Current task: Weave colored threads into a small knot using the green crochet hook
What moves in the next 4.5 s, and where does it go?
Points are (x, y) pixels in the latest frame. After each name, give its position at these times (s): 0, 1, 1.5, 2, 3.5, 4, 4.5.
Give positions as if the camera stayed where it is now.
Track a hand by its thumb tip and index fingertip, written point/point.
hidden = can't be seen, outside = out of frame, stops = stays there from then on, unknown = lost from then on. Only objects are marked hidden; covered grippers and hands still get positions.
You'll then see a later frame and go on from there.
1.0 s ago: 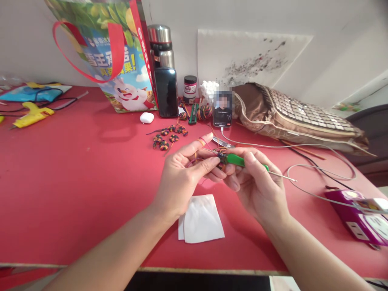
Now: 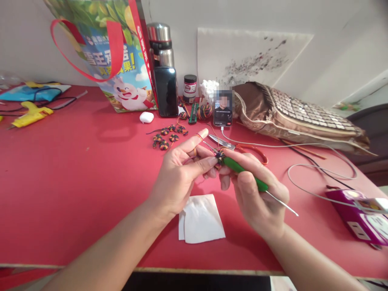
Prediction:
green crochet hook: (244, 173) (248, 171) (257, 169) (267, 170) (252, 162) (246, 173) (252, 185)
small knot of multicolored thread: (219, 159) (217, 159) (216, 158) (215, 159) (220, 157) (217, 158) (226, 163)
left hand: (223, 154)/(211, 126) (222, 156)/(212, 128) (224, 156)/(214, 133) (223, 156)/(217, 134) (225, 154)/(213, 125) (217, 152)/(210, 122) (233, 162)/(224, 130)
right hand: (240, 175)/(230, 151) (244, 166)/(231, 151) (255, 163)/(239, 154) (265, 162)/(248, 157) (251, 153)/(233, 146) (237, 170)/(229, 155) (233, 174)/(223, 155)

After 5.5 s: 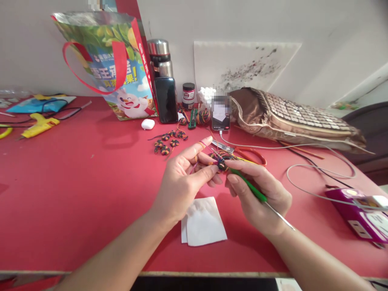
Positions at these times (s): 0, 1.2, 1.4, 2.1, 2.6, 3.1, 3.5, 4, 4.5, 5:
green crochet hook: (247, 184) (240, 179) (242, 169) (257, 168) (260, 169) (260, 179) (254, 197) (233, 200) (254, 200) (269, 176)
small knot of multicolored thread: (221, 165) (220, 166) (218, 165) (221, 177) (220, 177) (216, 172) (211, 169) (213, 167) (215, 166) (219, 174)
left hand: (225, 163)/(217, 138) (224, 165)/(222, 160) (222, 167)/(215, 165) (223, 178)/(233, 156) (219, 177)/(230, 153) (218, 173)/(219, 174) (219, 166)/(214, 147) (219, 162)/(215, 138) (214, 163)/(219, 137) (216, 175)/(233, 156)
right hand: (227, 177)/(223, 163) (227, 176)/(225, 155) (242, 161)/(225, 155) (250, 148)/(236, 168) (251, 149)/(237, 168) (246, 162)/(232, 174) (225, 185)/(218, 177) (214, 179)/(206, 169) (230, 185)/(220, 176) (249, 166)/(241, 171)

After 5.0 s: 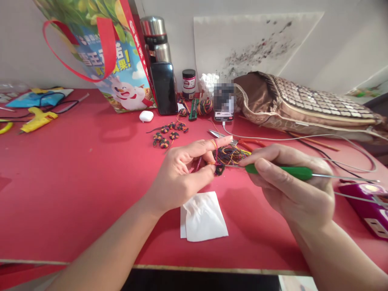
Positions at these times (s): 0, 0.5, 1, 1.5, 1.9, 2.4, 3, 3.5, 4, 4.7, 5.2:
green crochet hook: (278, 171) (276, 176) (275, 164) (269, 167) (265, 180) (253, 167) (260, 168) (249, 179) (248, 166) (260, 173) (256, 179)
small knot of multicolored thread: (219, 169) (217, 169) (222, 177) (228, 173) (227, 176) (223, 165) (227, 164) (211, 171) (223, 160) (226, 164) (224, 167)
left hand: (216, 170)/(235, 148) (216, 171)/(232, 173) (220, 177)/(249, 171) (230, 167)/(233, 147) (238, 169)/(238, 163) (231, 165)/(226, 149) (232, 163)/(225, 150) (214, 152)/(216, 134) (229, 157)/(206, 119) (239, 163)/(213, 126) (233, 164)/(202, 122)
right hand: (254, 159)/(245, 165) (249, 166)/(243, 171) (259, 153)/(249, 167) (257, 156)/(245, 167) (257, 174)/(239, 172) (243, 158)/(234, 159) (254, 158)/(244, 156) (238, 171)/(224, 164) (239, 159)/(230, 152) (250, 165)/(239, 158) (245, 170)/(231, 165)

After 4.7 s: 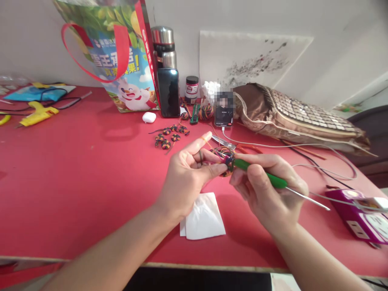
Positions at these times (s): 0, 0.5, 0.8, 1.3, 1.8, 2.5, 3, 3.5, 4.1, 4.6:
green crochet hook: (259, 173) (255, 179) (254, 176) (248, 175) (251, 167) (251, 166) (249, 164) (249, 174) (249, 167) (244, 168)
small knot of multicolored thread: (228, 166) (225, 168) (227, 165) (224, 167) (223, 163) (224, 164) (222, 161) stops
left hand: (240, 164)/(216, 131) (234, 165)/(206, 127) (236, 164)/(209, 126) (233, 163)/(213, 128) (226, 155)/(213, 123) (231, 158)/(215, 122) (225, 156)/(209, 121) (230, 159)/(209, 120) (231, 158)/(210, 124) (229, 162)/(206, 127)
right hand: (250, 166)/(240, 160) (246, 170)/(233, 165) (242, 167)/(232, 160) (245, 166)/(227, 157) (245, 163)/(238, 158) (246, 157)/(237, 152) (246, 158)/(235, 150) (244, 171)/(235, 159) (246, 159)/(235, 152) (232, 161)/(226, 150)

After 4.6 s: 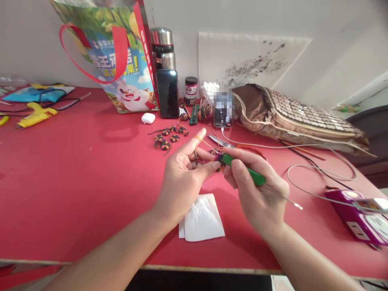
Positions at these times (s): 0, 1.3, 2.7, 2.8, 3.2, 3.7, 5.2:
green crochet hook: (242, 169) (248, 171) (270, 166) (258, 166) (249, 164) (250, 165) (244, 168)
small knot of multicolored thread: (219, 162) (220, 163) (221, 175) (221, 170) (222, 160) (221, 162) (222, 169)
left hand: (228, 163)/(205, 128) (229, 162)/(216, 139) (232, 175)/(231, 142) (233, 171)/(228, 141) (230, 161)/(215, 125) (230, 158)/(215, 128) (231, 174)/(225, 135)
right hand: (230, 162)/(225, 151) (243, 166)/(229, 155) (265, 156)/(246, 162) (255, 155)/(238, 156) (244, 152)/(231, 149) (250, 154)/(233, 147) (232, 163)/(226, 155)

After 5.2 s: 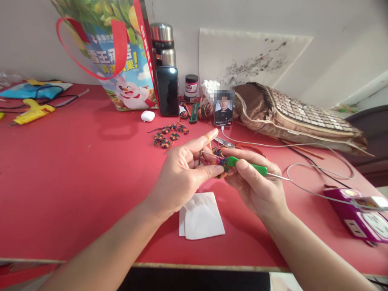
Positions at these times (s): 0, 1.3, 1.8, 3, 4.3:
green crochet hook: (246, 166) (256, 164) (262, 163) (236, 198) (269, 171)
small knot of multicolored thread: (223, 167) (228, 186) (226, 185) (215, 164) (218, 170)
left hand: (232, 172)/(226, 133) (232, 189)/(239, 171) (228, 186)/(229, 149) (228, 163)/(217, 142) (218, 169)/(239, 152)
right hand: (234, 161)/(227, 153) (243, 147)/(239, 171) (248, 143)/(241, 167) (216, 176)/(206, 165) (246, 160)/(239, 169)

